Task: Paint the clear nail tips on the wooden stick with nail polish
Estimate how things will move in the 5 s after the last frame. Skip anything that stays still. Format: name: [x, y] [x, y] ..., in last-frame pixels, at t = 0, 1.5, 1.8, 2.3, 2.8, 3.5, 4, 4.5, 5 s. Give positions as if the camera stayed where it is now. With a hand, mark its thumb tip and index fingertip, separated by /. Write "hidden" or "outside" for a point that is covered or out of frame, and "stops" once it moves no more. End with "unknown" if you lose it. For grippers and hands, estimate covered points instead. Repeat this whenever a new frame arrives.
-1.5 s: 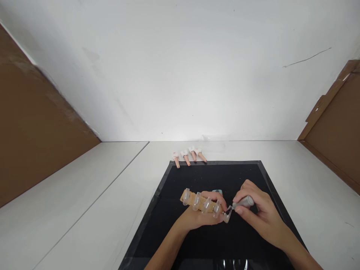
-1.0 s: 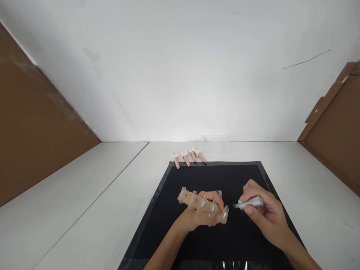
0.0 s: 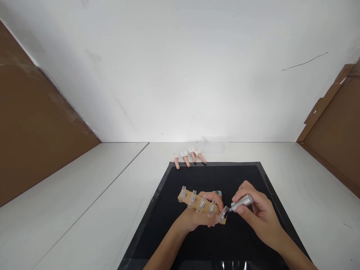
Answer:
wooden stick with clear nail tips: [202, 205] [201, 203] [195, 196] [196, 197] [191, 193] [196, 196] [202, 202] stops
nail polish brush with silver cap: [240, 203] [246, 189] [229, 191] [222, 190] [227, 187] [240, 182] [251, 187] [248, 195] [239, 200]
left hand: [223, 221]/[220, 216] [224, 214]/[220, 210] [217, 199]/[214, 197] [219, 200]/[216, 198] [214, 192]/[211, 190] [220, 199]/[216, 197] [224, 212]/[224, 210] [223, 210]/[218, 205] [227, 212]/[220, 210]
right hand: [237, 203]/[233, 205] [240, 185]/[239, 191] [225, 191]/[221, 192] [217, 192]/[214, 196] [222, 186]/[219, 188] [239, 179]/[233, 179] [253, 182]/[245, 186] [249, 193]/[240, 195] [239, 199]/[234, 201]

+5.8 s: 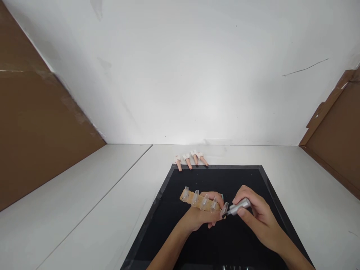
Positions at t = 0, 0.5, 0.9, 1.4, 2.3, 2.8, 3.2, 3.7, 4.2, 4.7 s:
wooden stick with clear nail tips: [204, 203] [206, 205] [206, 206] [207, 207] [205, 206] [206, 206] [206, 206] [207, 211] [205, 216] [205, 216]
nail polish brush with silver cap: [238, 207] [240, 198] [240, 198] [244, 194] [243, 207] [239, 203] [240, 201] [245, 199] [242, 203] [235, 209]
left hand: [227, 215]/[222, 213] [229, 219]/[226, 217] [230, 222]/[226, 218] [229, 221]/[227, 218] [229, 221]/[226, 218] [230, 222]/[225, 218] [230, 222]/[225, 218] [229, 220]/[226, 222] [227, 215]/[225, 220] [226, 215]/[225, 219]
right hand: [238, 202]/[234, 207] [240, 195]/[236, 202] [237, 195]/[236, 203] [240, 193]/[238, 198] [242, 203]/[238, 207] [239, 199]/[237, 206] [240, 200]/[237, 205] [238, 196]/[240, 206] [240, 203]/[237, 206] [234, 208]/[234, 211]

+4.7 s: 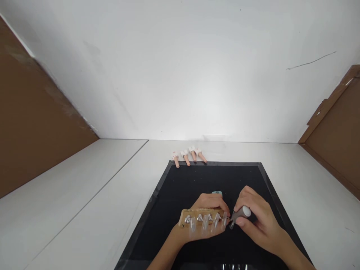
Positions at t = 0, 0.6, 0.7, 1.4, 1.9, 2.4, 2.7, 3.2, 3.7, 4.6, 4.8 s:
wooden stick with clear nail tips: [205, 218] [202, 210] [201, 209] [204, 211] [203, 209] [202, 206] stops
nail polish brush with silver cap: [241, 214] [253, 199] [252, 207] [253, 203] [249, 219] [250, 205] [248, 208] [254, 208] [247, 206] [250, 215] [253, 198]
left hand: [228, 217]/[227, 223] [228, 220]/[225, 221] [227, 221]/[224, 221] [228, 220]/[227, 221] [228, 221]/[226, 221] [230, 221]/[222, 220] [234, 226]/[223, 219] [233, 228]/[223, 219] [232, 222]/[225, 217] [230, 222]/[225, 216] [228, 223]/[222, 218]
right hand: [240, 214]/[239, 215] [254, 203]/[245, 202] [256, 210]/[245, 206] [252, 205]/[245, 206] [252, 222]/[242, 216] [253, 213]/[243, 208] [252, 213]/[242, 209] [256, 213]/[244, 208] [252, 210]/[243, 206] [256, 218]/[244, 212] [256, 203]/[246, 202]

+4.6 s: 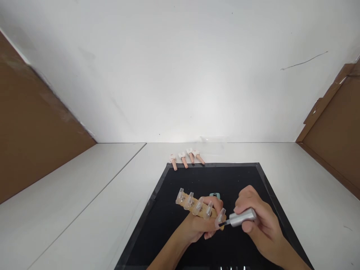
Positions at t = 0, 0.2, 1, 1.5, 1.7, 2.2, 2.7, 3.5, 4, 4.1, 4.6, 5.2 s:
wooden stick with clear nail tips: [200, 208] [198, 209] [198, 211] [200, 211] [199, 211] [202, 213] [206, 216] [204, 212] [201, 206] [201, 204] [203, 205] [201, 210]
nail polish brush with silver cap: [240, 218] [245, 200] [245, 208] [240, 207] [244, 208] [241, 205] [248, 195] [249, 180] [237, 183] [236, 183] [239, 183] [248, 184]
left hand: [222, 225]/[218, 219] [220, 226]/[216, 221] [220, 228]/[216, 223] [222, 231]/[218, 226] [223, 231]/[218, 225] [229, 234]/[220, 228] [232, 229]/[228, 217] [227, 221]/[226, 205] [222, 210]/[223, 197] [222, 210]/[223, 196] [219, 209]/[215, 198] [219, 214]/[214, 209]
right hand: [245, 221]/[235, 215] [246, 206]/[238, 205] [247, 211]/[237, 208] [243, 204]/[236, 205] [245, 207]/[236, 206] [243, 202]/[237, 206] [249, 191]/[243, 192] [247, 182]/[242, 175] [229, 203]/[232, 180] [228, 205]/[232, 180] [229, 205]/[236, 182] [258, 185]/[246, 191]

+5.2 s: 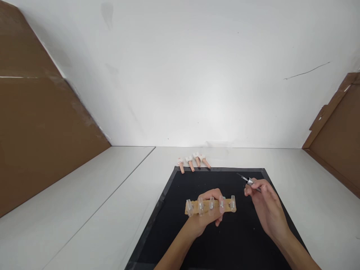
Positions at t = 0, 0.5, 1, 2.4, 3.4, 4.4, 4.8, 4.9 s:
wooden stick with clear nail tips: [210, 206] [213, 207] [217, 211] stops
nail polish brush with silver cap: [253, 184] [251, 189] [251, 200] [248, 205] [248, 207] [246, 204] [247, 205] [247, 208]
left hand: [226, 209]/[221, 207] [228, 209]/[222, 206] [233, 215]/[225, 210] [235, 218]/[227, 213] stops
right hand: [261, 184]/[251, 190] [255, 192]/[253, 188] [252, 200]/[248, 202] [247, 204]/[245, 209] [246, 206]/[244, 212] [244, 202]/[242, 208] [247, 204]/[244, 210] [246, 205]/[244, 213]

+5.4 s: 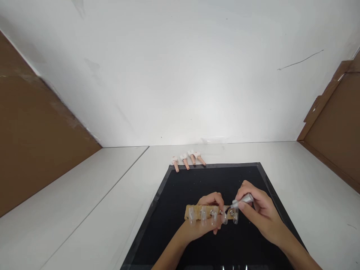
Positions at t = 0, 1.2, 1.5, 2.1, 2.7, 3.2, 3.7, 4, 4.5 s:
nail polish brush with silver cap: [241, 202] [243, 209] [239, 212] [240, 208] [245, 201] [242, 210] [240, 202] [238, 210] [244, 198]
right hand: [237, 199]/[237, 207] [236, 206]/[240, 214] [233, 210]/[237, 218] [235, 207]/[237, 213] [238, 202]/[238, 207] [240, 208]/[237, 212] [240, 203]/[236, 206] [239, 209]/[234, 212] [243, 200]/[237, 203]

